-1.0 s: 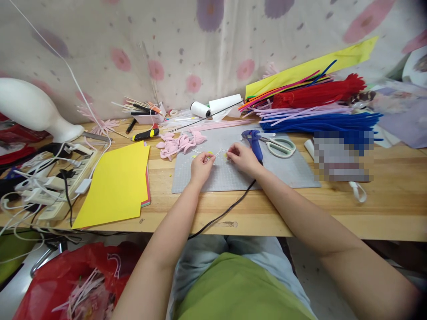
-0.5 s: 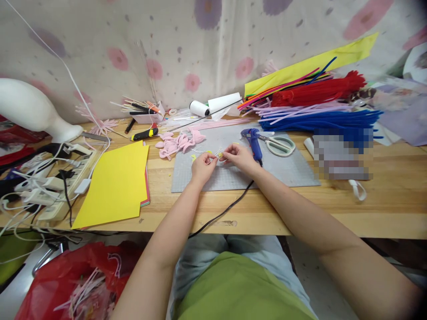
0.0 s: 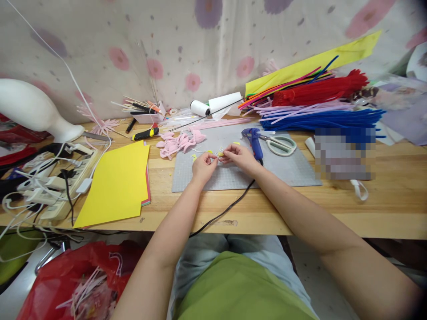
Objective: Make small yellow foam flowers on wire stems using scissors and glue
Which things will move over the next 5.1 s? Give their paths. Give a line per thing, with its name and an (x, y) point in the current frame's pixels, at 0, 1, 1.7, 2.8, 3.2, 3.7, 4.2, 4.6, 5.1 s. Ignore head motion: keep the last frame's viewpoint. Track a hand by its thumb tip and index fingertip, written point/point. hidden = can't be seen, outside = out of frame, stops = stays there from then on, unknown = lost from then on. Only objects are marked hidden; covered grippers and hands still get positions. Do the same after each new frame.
blue hot glue gun: (254, 139) (254, 139) (254, 139) (253, 135) (244, 143) (237, 148) (236, 149) (242, 143) (251, 135)
yellow foam flower on wire stem: (220, 155) (221, 156) (223, 153) (217, 151) (212, 150) stops
left hand: (217, 159)/(216, 160) (218, 158)/(218, 155) (224, 158)/(219, 150) (214, 154)/(215, 153) (213, 151)/(212, 151) stops
right hand: (219, 152)/(225, 153) (220, 160)/(224, 153) (223, 157)/(227, 152) (244, 140)/(251, 145) (237, 153)/(241, 155) (231, 158)/(231, 155) (231, 158)/(231, 156) (236, 154)/(238, 152) (245, 143)/(255, 139)

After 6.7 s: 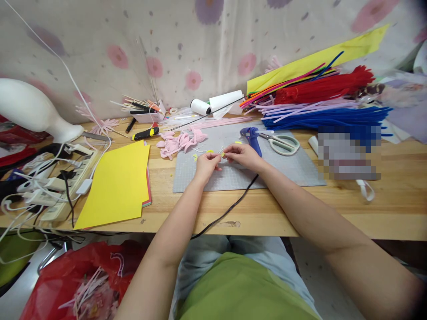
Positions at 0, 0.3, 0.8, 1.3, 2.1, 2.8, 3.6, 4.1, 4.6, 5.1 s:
yellow foam flower on wire stem: (222, 155) (222, 155) (217, 154) (211, 152) (211, 152) (211, 152) (211, 152) (208, 153) (207, 153) (211, 153)
tiny yellow foam flower piece: (195, 156) (195, 156) (195, 156) (195, 156) (195, 156) (195, 156) (195, 156) (195, 156) (195, 160) (223, 159)
left hand: (224, 155)/(222, 156) (222, 156)/(222, 156) (217, 152)/(218, 155) (223, 155)/(222, 158) (222, 154)/(222, 156) (219, 153)/(220, 154) (181, 145)/(181, 147) (180, 144)/(180, 146) (192, 147)/(192, 148) (212, 154)/(212, 154)
right hand: (223, 155)/(223, 154) (225, 155)/(223, 155) (223, 158)/(216, 154) (220, 155)/(217, 155) (221, 154)/(229, 157) (227, 144)/(230, 157) (224, 150)/(232, 159) (198, 154)/(201, 156) (209, 152)/(209, 154) (238, 158)/(238, 155)

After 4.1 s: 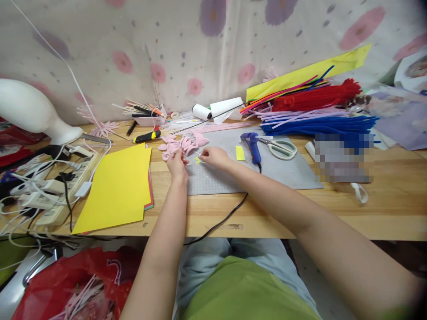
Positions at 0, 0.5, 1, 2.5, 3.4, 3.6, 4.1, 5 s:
blue hot glue gun: (252, 143) (252, 143) (252, 143) (238, 151) (238, 152) (241, 151) (252, 139) (252, 142)
tiny yellow foam flower piece: (197, 161) (197, 164) (225, 163) stops
left hand: (183, 148)/(182, 150) (194, 150)/(194, 151) (214, 158)/(213, 158) (207, 153)/(207, 155) (209, 151)/(207, 154) (207, 149)/(205, 154) (201, 151)/(200, 154) (210, 151)/(206, 154)
right hand: (199, 157)/(202, 160) (210, 156)/(210, 157) (239, 161)/(239, 159) (232, 160)/(233, 160) (233, 162)/(232, 161) (235, 160)/(234, 159) (244, 144)/(250, 146) (222, 164)/(221, 157)

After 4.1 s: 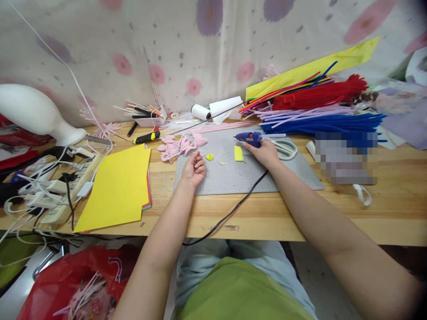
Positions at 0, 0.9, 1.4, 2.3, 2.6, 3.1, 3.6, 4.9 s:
yellow foam flower on wire stem: (209, 156) (209, 156) (211, 157) (219, 159) stops
left hand: (199, 151)/(198, 155) (207, 152)/(203, 155) (213, 154)/(209, 156) (217, 157)/(214, 158) (217, 157)/(214, 159) (218, 158)/(219, 161) (218, 157)/(216, 160) (221, 160)/(220, 158)
right hand: (242, 144)/(249, 146) (220, 164)/(220, 157) (223, 157)/(231, 152) (221, 159)/(228, 153) (222, 160)/(227, 152) (221, 159)/(227, 153) stops

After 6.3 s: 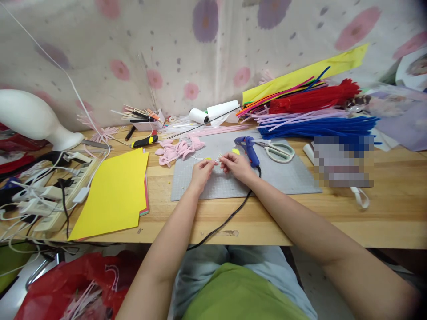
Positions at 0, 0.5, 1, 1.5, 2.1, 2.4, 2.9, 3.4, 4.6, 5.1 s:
right hand: (217, 158)/(221, 163) (216, 161)/(218, 165) (216, 164)/(219, 162) (218, 154)/(223, 161) (218, 156)/(219, 162) (220, 156)/(220, 163) (218, 158)/(225, 163) (221, 155)/(227, 163) (221, 151)/(229, 167) (219, 159)/(219, 161)

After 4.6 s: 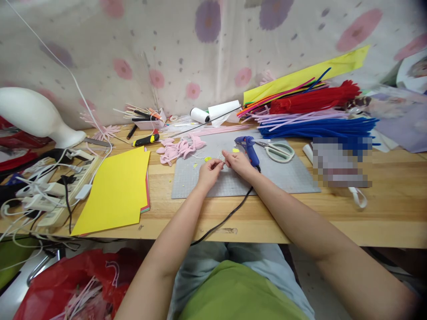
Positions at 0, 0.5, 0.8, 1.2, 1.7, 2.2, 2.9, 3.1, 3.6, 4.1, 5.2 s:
right hand: (221, 150)/(229, 166) (220, 158)/(219, 160) (222, 156)/(224, 161) (222, 156)/(222, 161) (223, 155)/(227, 163) (222, 152)/(230, 165) (221, 154)/(230, 166) (223, 151)/(228, 166) (220, 156)/(218, 164) (218, 158)/(222, 165) (223, 152)/(231, 167)

